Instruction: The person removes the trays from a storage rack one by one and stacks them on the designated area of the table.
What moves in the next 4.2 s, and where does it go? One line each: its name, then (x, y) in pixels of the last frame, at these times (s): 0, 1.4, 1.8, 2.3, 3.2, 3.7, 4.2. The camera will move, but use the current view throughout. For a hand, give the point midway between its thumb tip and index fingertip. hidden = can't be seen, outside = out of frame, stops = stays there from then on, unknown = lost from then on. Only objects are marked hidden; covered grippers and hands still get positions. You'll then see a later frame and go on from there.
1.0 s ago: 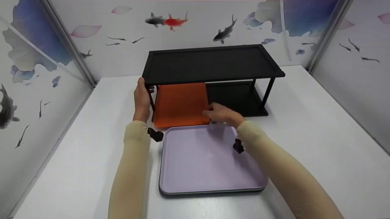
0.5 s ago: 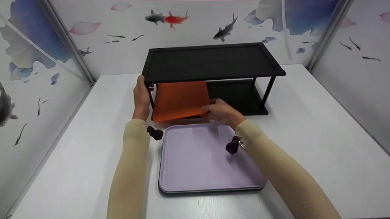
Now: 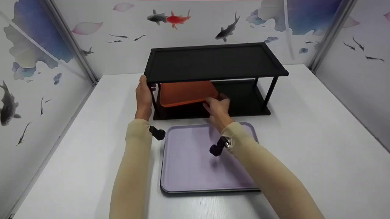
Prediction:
orange tray: (186, 87) (216, 89) (225, 94) (239, 99) (248, 110) (242, 113) (235, 118)
right hand: (215, 97) (257, 89) (271, 93) (290, 98) (300, 102) (295, 103) (289, 104)

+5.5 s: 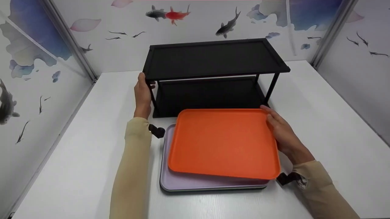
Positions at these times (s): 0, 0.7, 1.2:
orange tray: (224, 142) (219, 148) (216, 147)
right hand: (267, 110) (260, 114) (259, 121)

